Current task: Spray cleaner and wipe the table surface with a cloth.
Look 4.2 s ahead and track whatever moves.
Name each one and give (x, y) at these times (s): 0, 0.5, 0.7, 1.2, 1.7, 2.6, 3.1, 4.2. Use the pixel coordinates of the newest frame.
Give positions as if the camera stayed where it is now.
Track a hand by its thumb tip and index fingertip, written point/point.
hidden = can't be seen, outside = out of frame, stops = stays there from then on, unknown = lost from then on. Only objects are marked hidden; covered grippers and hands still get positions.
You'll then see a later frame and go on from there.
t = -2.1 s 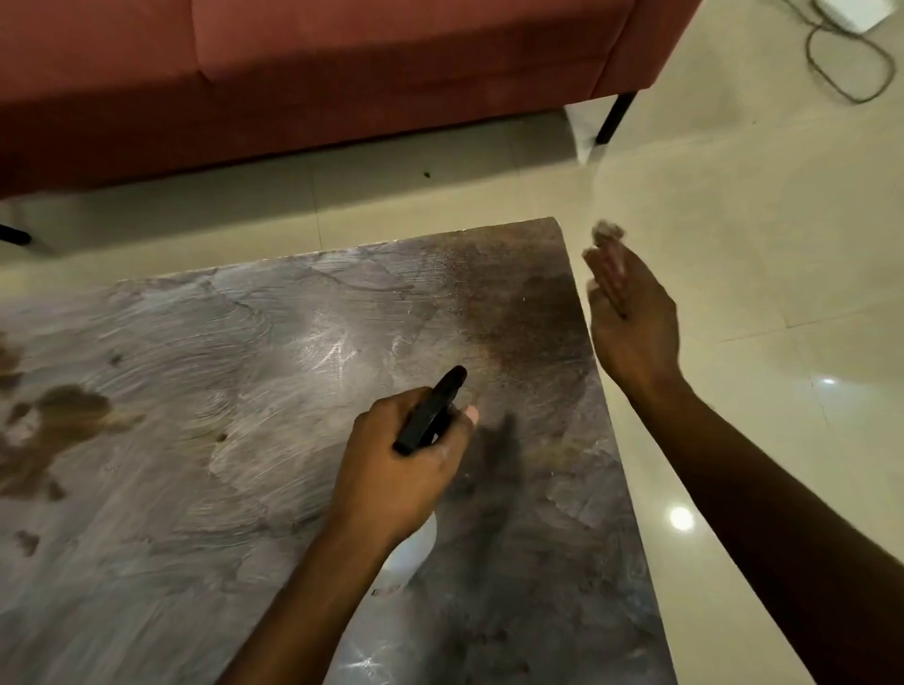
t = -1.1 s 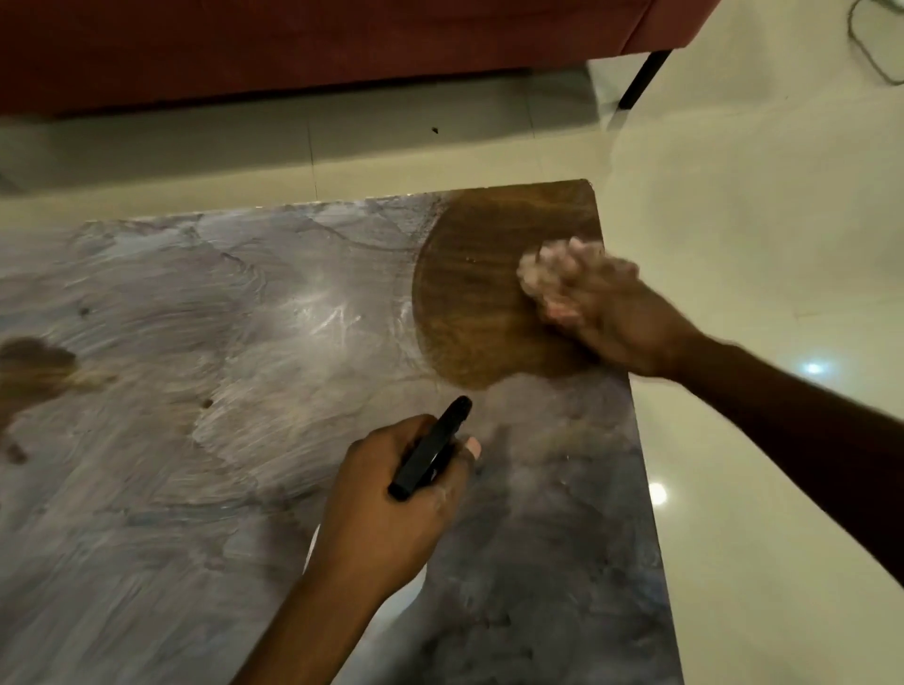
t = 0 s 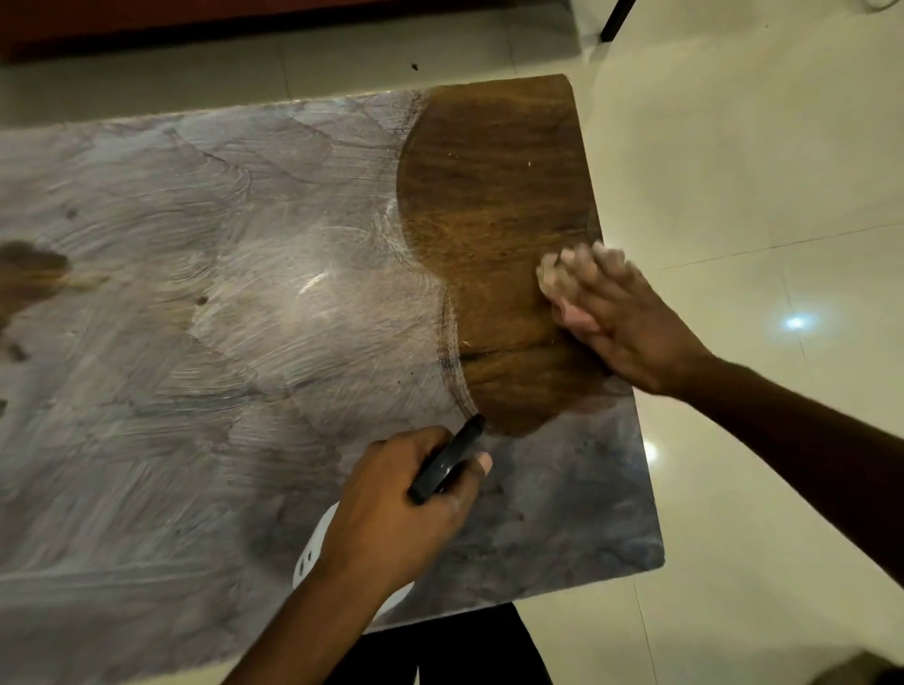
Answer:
white spray bottle with black trigger: (417, 508) (435, 672) outside (429, 676) outside (254, 681) (243, 579) (243, 426)
red checked cloth: (576, 282) (588, 453) (603, 377) (640, 474) (638, 532) (418, 599) (397, 475) (449, 170)
left hand: (485, 458)/(447, 486) (512, 627)/(469, 645) (511, 654)/(469, 672) (510, 648)/(476, 663) (471, 654)/(431, 663) (331, 598)/(306, 634) (312, 490)/(293, 519) (298, 343)/(290, 363)
right hand: (568, 315)/(554, 257) (596, 489)/(551, 449) (581, 408)/(585, 349) (618, 508)/(631, 451) (618, 561)/(629, 502) (441, 631)/(386, 602) (371, 551)/(330, 501) (420, 219)/(412, 167)

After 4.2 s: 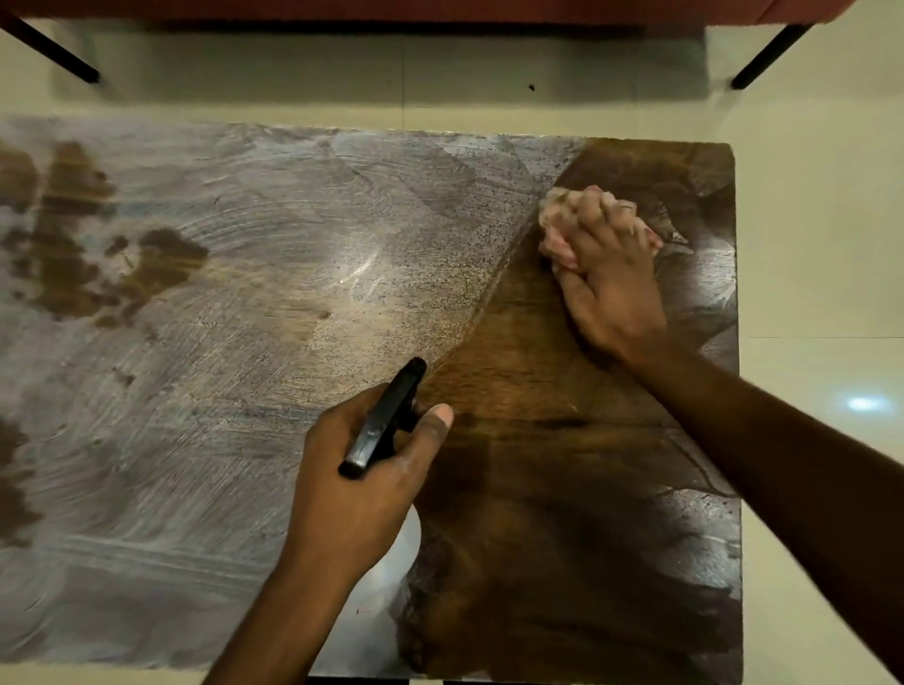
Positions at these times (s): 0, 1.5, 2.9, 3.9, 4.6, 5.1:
white spray bottle with black trigger: (381, 480) (315, 358) outside outside outside outside
red checked cloth: (593, 229) (470, 161) (335, 493) (545, 677) (414, 497) (296, 502)
left hand: (446, 405)/(428, 419) (380, 289)/(368, 310) (259, 643)/(246, 663) outside outside (58, 630)/(41, 650)
right hand: (551, 272)/(552, 217) (429, 204)/(427, 146) (337, 557)/(293, 507) outside/(540, 633) (371, 526)/(391, 465) (313, 546)/(272, 505)

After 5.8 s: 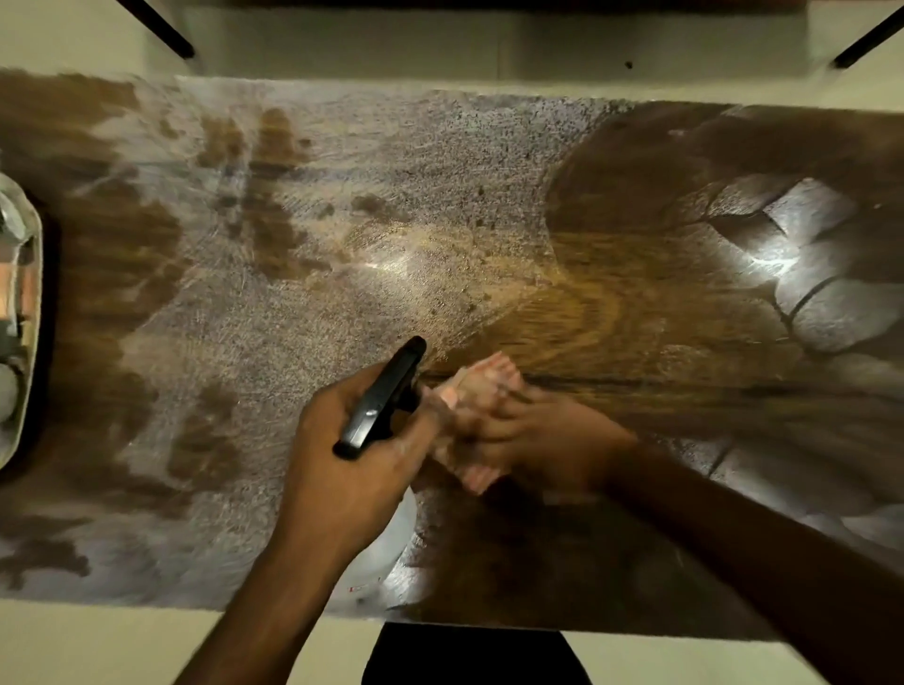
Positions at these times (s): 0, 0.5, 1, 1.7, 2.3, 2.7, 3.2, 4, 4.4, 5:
white spray bottle with black trigger: (376, 459) (395, 374) (387, 330) (314, 343) (211, 457) (149, 584) outside outside outside outside
red checked cloth: (477, 417) (454, 334) (649, 117) (532, 102) (426, 151) (386, 371) (347, 579) (476, 574) (240, 579) (150, 553)
left hand: (443, 389)/(424, 404) (459, 303)/(447, 320) (451, 260)/(419, 306) (371, 270)/(341, 321) (273, 402)/(268, 427) (226, 519)/(171, 574) (185, 647)/(195, 640) outside outside outside
right hand: (518, 445)/(464, 407) (428, 430)/(389, 382) (584, 145)/(602, 94) (497, 131)/(502, 85) (395, 191)/(396, 138) (412, 413)/(361, 383) (390, 622)/(326, 594) (451, 611)/(451, 553) (250, 637)/(215, 594) (139, 627)/(126, 573)

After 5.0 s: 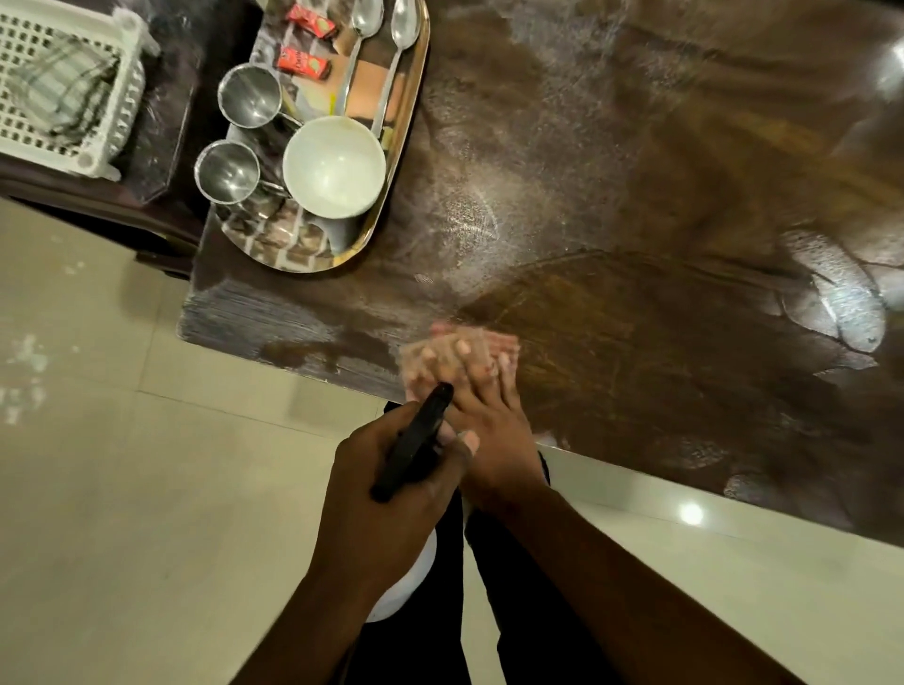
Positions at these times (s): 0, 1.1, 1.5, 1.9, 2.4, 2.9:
white spray bottle with black trigger: (403, 487) (358, 399) (354, 352) (378, 295) (443, 207) (486, 140)
red checked cloth: (460, 367) (565, 220) (486, 240) (446, 257) (588, 42) outside
left hand: (462, 436)/(453, 437) (421, 339)/(404, 362) (420, 292)/(392, 327) (440, 234)/(411, 264) (504, 147)/(489, 164) (543, 78)/(514, 116)
right hand: (448, 428)/(432, 381) (525, 254)/(545, 202) (498, 291)/(459, 248) (437, 337)/(407, 289) (535, 96)/(526, 49) (548, 35)/(505, 8)

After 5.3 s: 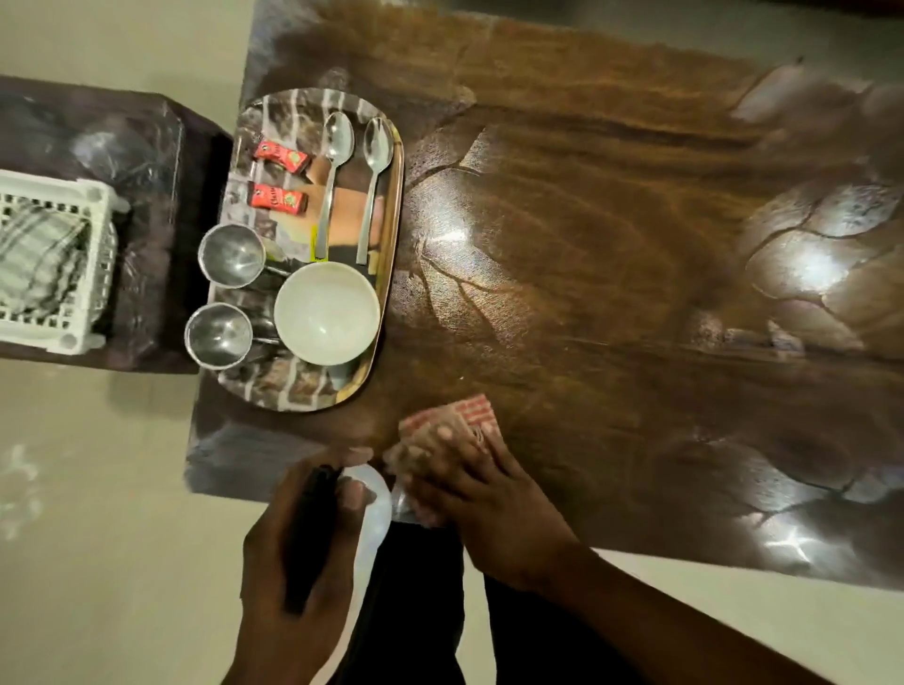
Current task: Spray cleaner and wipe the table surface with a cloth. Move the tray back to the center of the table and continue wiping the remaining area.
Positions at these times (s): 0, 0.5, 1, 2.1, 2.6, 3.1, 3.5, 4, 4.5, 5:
red checked cloth: (446, 452) (477, 465) (471, 473) stops
patterned serving tray with dishes: (308, 250) (308, 250) (308, 250) (295, 211) (617, 140) outside outside (754, 294) (698, 306) (686, 311)
right hand: (459, 532)/(406, 481) (447, 557)/(431, 483) (368, 106)/(363, 86) outside unknown

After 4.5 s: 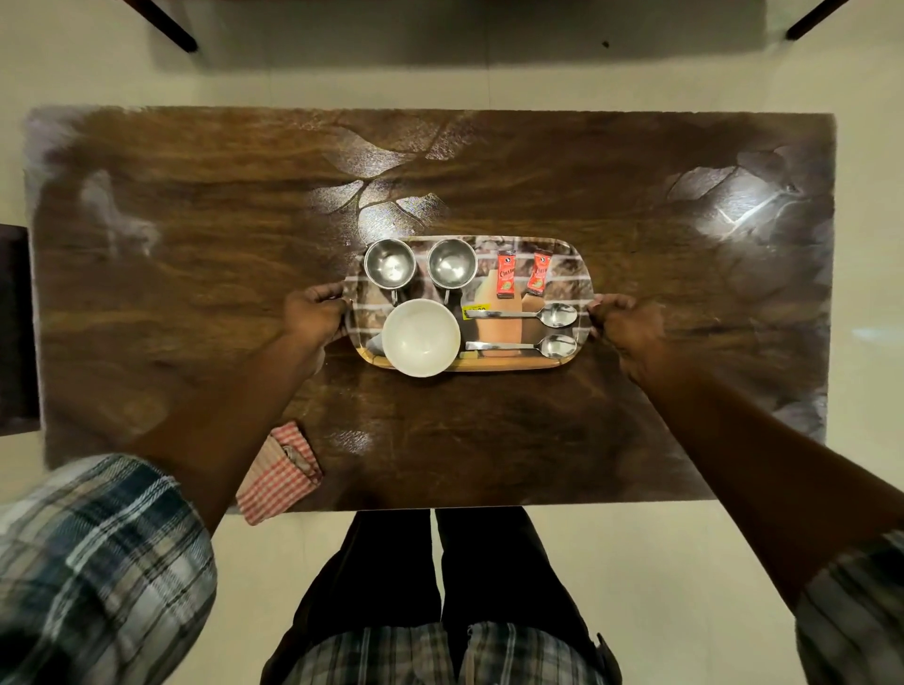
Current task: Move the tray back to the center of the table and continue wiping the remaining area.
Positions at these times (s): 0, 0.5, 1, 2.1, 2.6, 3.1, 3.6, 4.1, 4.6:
white spray bottle with black trigger: (141, 527) (141, 527) (141, 527) (141, 527) (148, 530) (67, 421) (87, 353) (67, 343) (49, 337)
red checked cloth: (281, 473) (281, 473) (281, 473) (281, 473) (276, 460) (299, 462) (273, 335) (124, 240) (96, 148)
patterned serving tray with dishes: (469, 304) (470, 307) (471, 302) (510, 289) stops
left hand: (344, 305)/(352, 295) (347, 304)/(353, 295) (294, 322)/(300, 309) outside (142, 540)/(120, 477) (47, 407)/(38, 383) (82, 329)/(72, 304) (53, 325)/(51, 299) (27, 315)/(29, 291)
right hand: (593, 304)/(589, 301) (591, 310)/(589, 308) (534, 328)/(536, 304) (19, 551)/(19, 506) (236, 492)/(252, 439) (246, 508)/(263, 456) (236, 355)/(234, 306) (109, 280)/(85, 244) (51, 198)/(51, 149)

